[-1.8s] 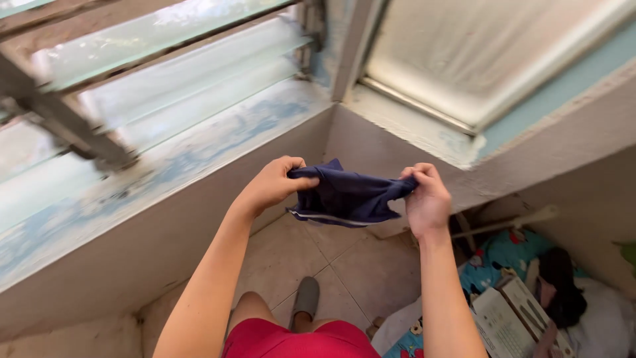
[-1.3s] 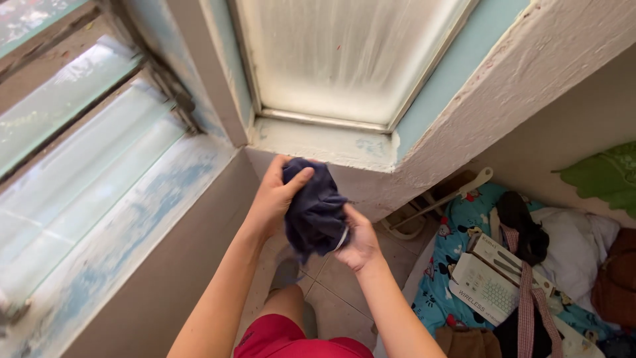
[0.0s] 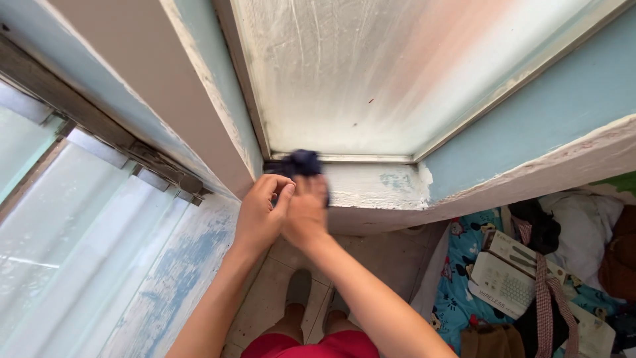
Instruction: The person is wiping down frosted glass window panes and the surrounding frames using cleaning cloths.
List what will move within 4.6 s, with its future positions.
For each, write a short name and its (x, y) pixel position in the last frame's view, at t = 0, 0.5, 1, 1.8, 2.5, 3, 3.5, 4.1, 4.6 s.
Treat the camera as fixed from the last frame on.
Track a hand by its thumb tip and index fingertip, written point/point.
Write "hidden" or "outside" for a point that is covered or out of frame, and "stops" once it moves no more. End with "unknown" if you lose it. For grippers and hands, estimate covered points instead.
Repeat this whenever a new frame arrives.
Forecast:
navy blue cleaning cloth: (300, 167) (396, 171) (277, 166) (279, 180) (371, 96) (409, 18) outside hidden hidden
left hand: (291, 188)/(291, 185) (320, 196)/(314, 163) (312, 190)/(305, 166) (284, 213)/(278, 189) (305, 91)/(283, 28) (325, 26)/outside (306, 73)/(276, 3) (307, 69)/outside (321, 91)/(281, 14)
right hand: (280, 201)/(284, 183) (386, 198)/(391, 172) (283, 208)/(279, 177) (287, 206)/(282, 185) (358, 131)/(361, 104) (381, 86)/(384, 48) outside unknown

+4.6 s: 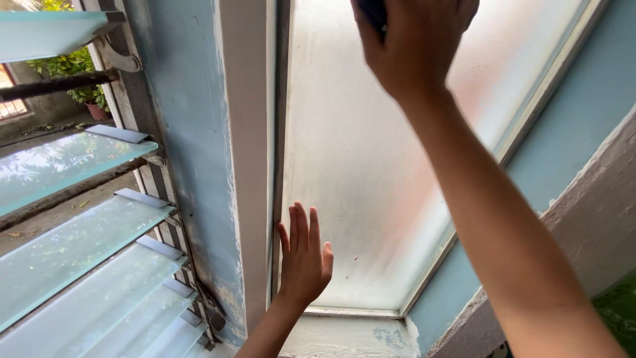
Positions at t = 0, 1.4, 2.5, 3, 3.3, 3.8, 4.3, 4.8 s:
navy blue cleaning cloth: hidden (466, 123) (435, 149) (393, 226) (448, 126) (376, 205) (456, 11) (342, 230)
left hand: (325, 245)/(309, 208) (378, 154)/(371, 116) (361, 187)/(357, 150) (345, 231)/(334, 195) (340, 245)/(331, 210) (336, 253)/(316, 218) (330, 268)/(316, 228) (340, 293)/(325, 254)

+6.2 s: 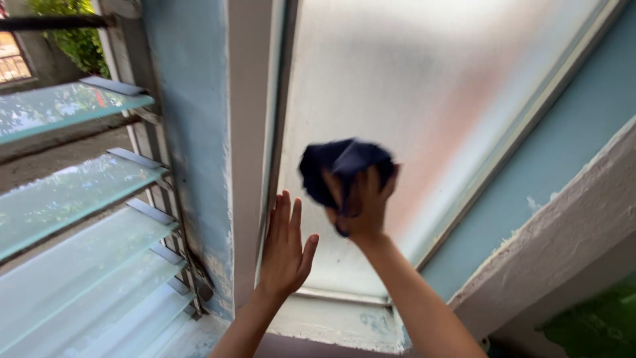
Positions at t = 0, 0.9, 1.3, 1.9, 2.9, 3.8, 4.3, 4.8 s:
navy blue cleaning cloth: (346, 171) (329, 211) (340, 266) (328, 255) (368, 276) (391, 243) outside (398, 117)
left hand: (316, 233)/(296, 198) (304, 238)/(312, 213) (314, 255)/(319, 223) (310, 259)/(302, 227) (307, 277)/(310, 241) (361, 186)/(355, 146) (385, 116)/(388, 60) (363, 124)/(353, 62)
right hand: (325, 197)/(332, 170) (313, 234)/(314, 214) (341, 288)/(340, 277) (329, 269)/(335, 268) (355, 291)/(361, 267) (373, 250)/(388, 223) (464, 28)/outside (370, 147)/(382, 106)

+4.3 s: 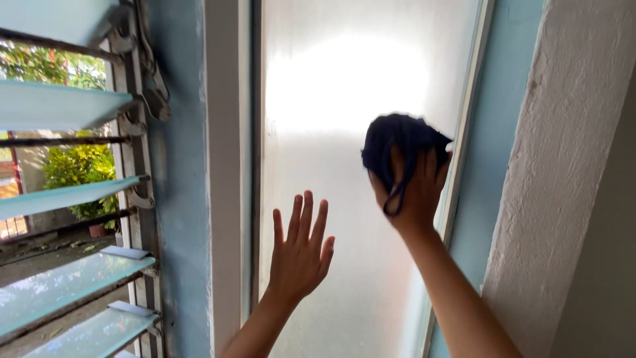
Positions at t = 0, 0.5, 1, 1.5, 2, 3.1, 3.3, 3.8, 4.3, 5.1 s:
navy blue cleaning cloth: (402, 147) (344, 236) (429, 64) (307, 226) hidden (356, 142) (307, 189) (428, 13) (348, 50) outside
left hand: (331, 238)/(322, 202) (316, 246)/(299, 206) (312, 280)/(296, 241) (305, 294)/(278, 253) (305, 299)/(287, 257) (315, 294)/(289, 263) (315, 275)/(294, 248) (318, 221)/(296, 185) (319, 223)/(296, 190) (331, 82)/(303, 41)
right hand: (370, 174)/(394, 144) (329, 262)/(330, 230) (391, 96)/(422, 61) (309, 253)/(300, 224) unknown

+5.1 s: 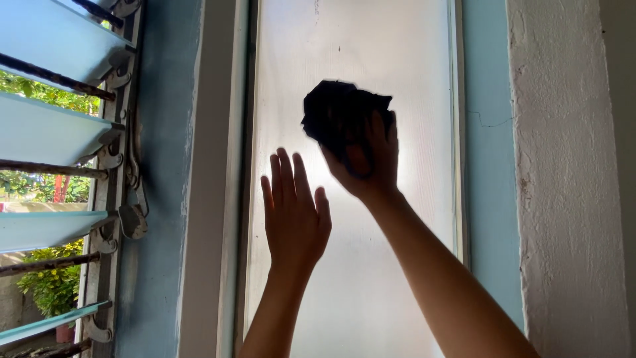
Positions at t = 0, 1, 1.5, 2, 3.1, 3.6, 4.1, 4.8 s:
navy blue cleaning cloth: (344, 115) (423, 18) (286, 46) hidden outside (333, 26) outside (404, 95)
left hand: (319, 189)/(291, 155) (321, 113)/(298, 76) (319, 111)/(296, 77) (315, 116)/(292, 84) (312, 119)/(288, 85) (305, 121)/(281, 88) stops
right hand: (320, 140)/(341, 110) (388, 49)/(407, 13) (295, 65)/(302, 45) (319, 62)/(329, 65) outside (307, 56)/(318, 14) outside (367, 119)/(387, 85)

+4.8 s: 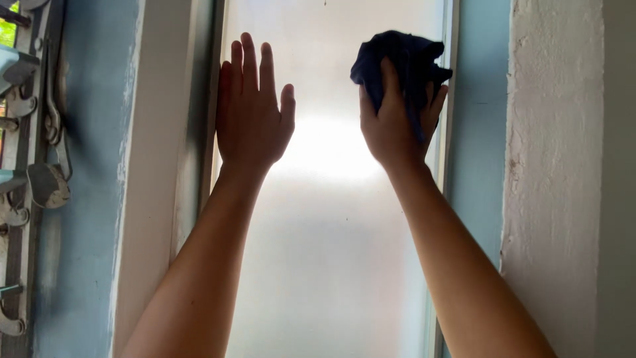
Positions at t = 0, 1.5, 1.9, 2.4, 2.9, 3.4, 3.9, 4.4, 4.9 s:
navy blue cleaning cloth: (401, 70) (345, 300) (324, 184) outside (316, 251) outside (279, 329) outside outside
left hand: (289, 87)/(262, 45) outside outside outside outside outside outside outside outside
right hand: (359, 93)/(385, 57) (322, 330)/(325, 292) (289, 218)/(307, 181) outside (287, 279)/(298, 241) outside outside/(264, 328) outside outside

